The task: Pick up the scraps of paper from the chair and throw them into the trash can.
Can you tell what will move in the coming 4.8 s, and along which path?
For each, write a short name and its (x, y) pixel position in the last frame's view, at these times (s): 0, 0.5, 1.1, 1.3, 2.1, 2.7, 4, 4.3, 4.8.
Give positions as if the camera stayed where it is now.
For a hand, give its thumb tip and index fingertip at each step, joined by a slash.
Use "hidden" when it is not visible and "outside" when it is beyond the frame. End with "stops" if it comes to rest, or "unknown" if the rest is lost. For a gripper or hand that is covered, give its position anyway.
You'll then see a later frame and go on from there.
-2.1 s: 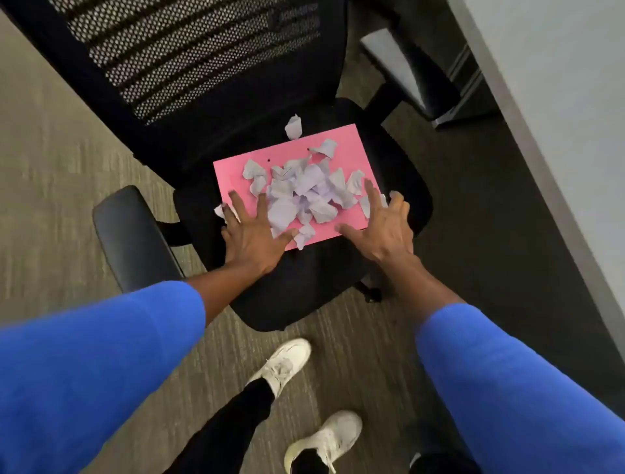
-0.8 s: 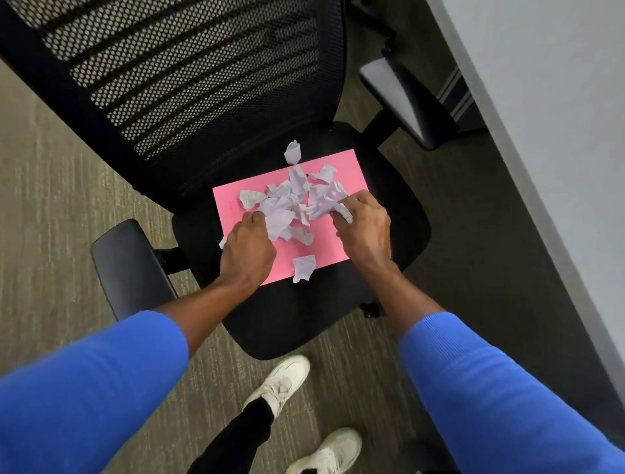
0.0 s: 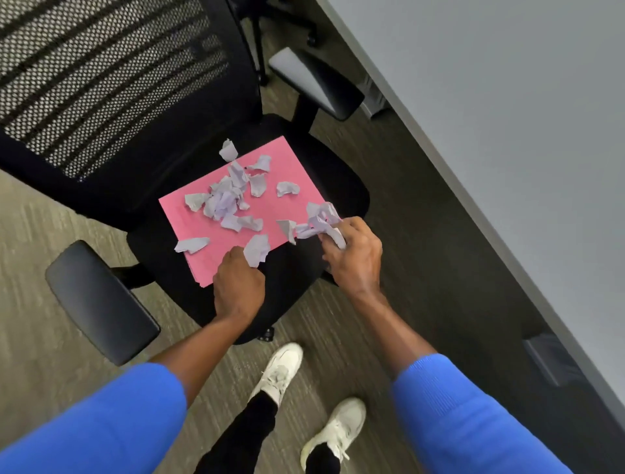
bunch of white paper scraps: (253, 253) (366, 326) (468, 446) (475, 462) (465, 457) hidden hidden hidden hidden
bunch of white paper scraps: (318, 223) (409, 338) (468, 459) outside (440, 435) stops
bunch of white paper scraps: (221, 203) (221, 203) (221, 203) (221, 203) (221, 203) (221, 203) (221, 203) (216, 206) (208, 223)
left hand: (243, 273)/(246, 265) (351, 339)/(352, 332) (450, 450)/(450, 434) (464, 464)/(463, 439) (456, 452)/(445, 440) (394, 363)/(390, 363) (216, 243)/(172, 214) (224, 225)/(202, 179) (206, 224)/(207, 219)
right hand: (324, 235)/(326, 232) (426, 365)/(429, 355) outside outside (479, 469)/(479, 464) (413, 348)/(411, 345) (241, 235)/(259, 201) (221, 224)/(232, 186) (243, 220)/(243, 217)

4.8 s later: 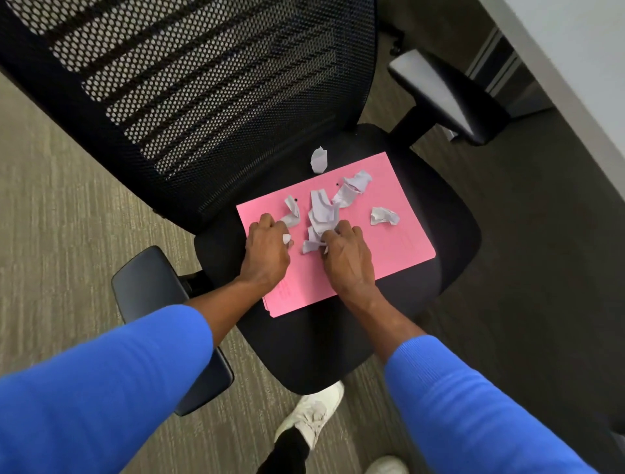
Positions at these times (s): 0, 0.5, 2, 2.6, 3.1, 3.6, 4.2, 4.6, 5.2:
bunch of white paper scraps: (285, 239) (315, 277) (445, 371) outside outside outside hidden hidden hidden
bunch of white paper scraps: (321, 223) (364, 269) (503, 405) outside outside outside hidden hidden hidden
left hand: (284, 241)/(285, 236) (310, 281)/(318, 278) (448, 373)/(452, 378) outside outside outside outside (473, 388)/(462, 393) (361, 215)/(361, 165)
right hand: (329, 244)/(328, 239) (363, 285)/(366, 276) (495, 412)/(503, 407) outside outside outside outside (506, 428)/(525, 407) (364, 265)/(411, 218)

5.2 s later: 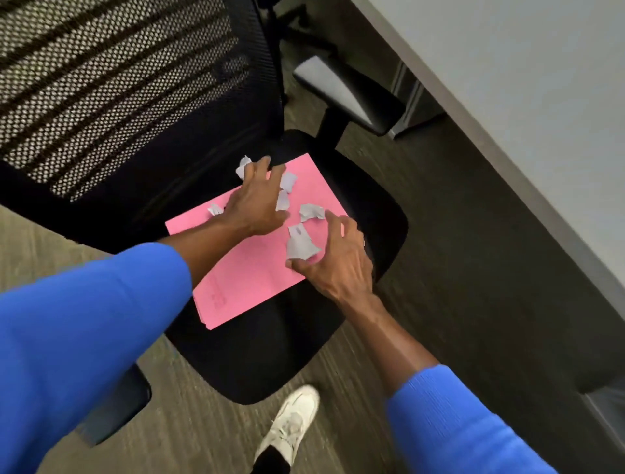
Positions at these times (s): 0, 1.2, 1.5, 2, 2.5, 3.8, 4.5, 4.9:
small bunch of white paper scraps: (285, 191) (292, 247) (352, 303) (478, 468) outside hidden hidden hidden
small bunch of white paper scraps: (305, 233) (328, 284) (380, 361) outside outside hidden hidden hidden
white paper scrap: (215, 209) (215, 209) (215, 209) (215, 209) (215, 209) (215, 209) (221, 216) (224, 228)
left hand: (287, 215)/(280, 167) (294, 252)/(301, 251) (353, 311)/(363, 308) outside outside (414, 367)/(400, 378) (241, 224)/(206, 206) (218, 230)/(218, 220)
right hand: (287, 261)/(329, 210) (331, 293)/(323, 282) (380, 372)/(377, 359) outside outside (451, 423)/(468, 409) (280, 246)/(292, 222) (242, 184)/(246, 157)

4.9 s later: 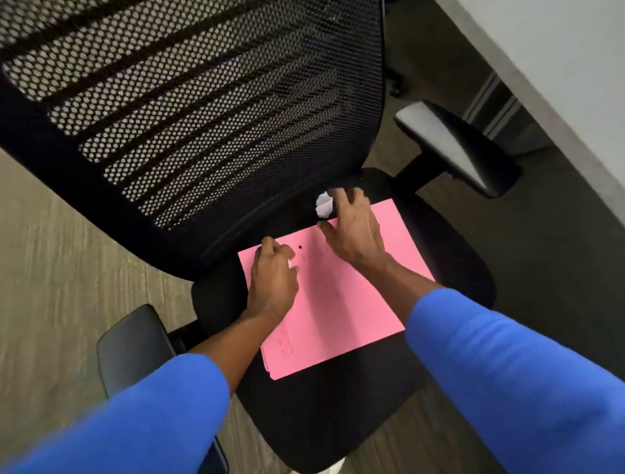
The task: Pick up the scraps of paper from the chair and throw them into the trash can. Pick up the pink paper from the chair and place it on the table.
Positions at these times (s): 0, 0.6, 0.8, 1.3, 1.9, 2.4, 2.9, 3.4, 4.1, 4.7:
white paper scrap: (290, 262) (284, 268) (306, 279) (447, 434) hidden hidden hidden hidden hidden hidden
white paper scrap: (324, 205) (346, 202) (379, 241) (486, 461) outside outside hidden hidden hidden hidden
left hand: (291, 269)/(290, 257) (289, 271)/(291, 267) (319, 275)/(320, 279) (462, 393)/(459, 418) outside outside outside outside (394, 301)/(381, 300) (321, 272)/(291, 238)
right hand: (324, 225)/(332, 197) (343, 206)/(337, 202) (371, 240)/(368, 236) (469, 454)/(485, 436) outside outside outside outside (417, 405)/(429, 393) (360, 334)/(387, 332)

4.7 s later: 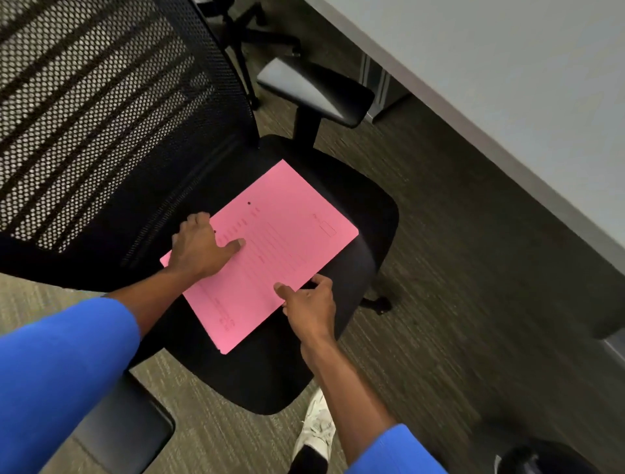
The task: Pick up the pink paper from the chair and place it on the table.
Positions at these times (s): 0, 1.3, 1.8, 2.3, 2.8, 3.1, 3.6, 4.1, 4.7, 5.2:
pink paper folder: (260, 254) (512, 392) outside outside outside outside outside outside stops
left hand: (241, 243)/(205, 222) (447, 447)/(414, 381) outside outside outside outside outside outside outside outside
right hand: (280, 283)/(310, 274) outside unknown

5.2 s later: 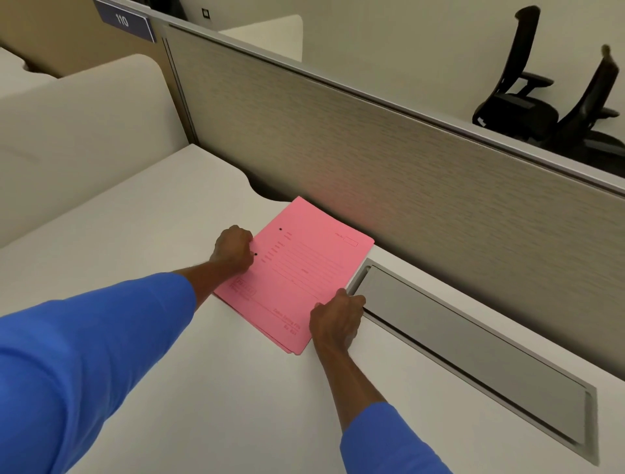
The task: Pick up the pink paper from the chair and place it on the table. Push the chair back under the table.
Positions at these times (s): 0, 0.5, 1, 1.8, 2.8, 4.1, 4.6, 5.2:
left hand: (250, 251)/(248, 241) (236, 278)/(235, 281) outside outside unknown
right hand: (321, 301)/(333, 298) (320, 357)/(325, 345) outside outside unknown

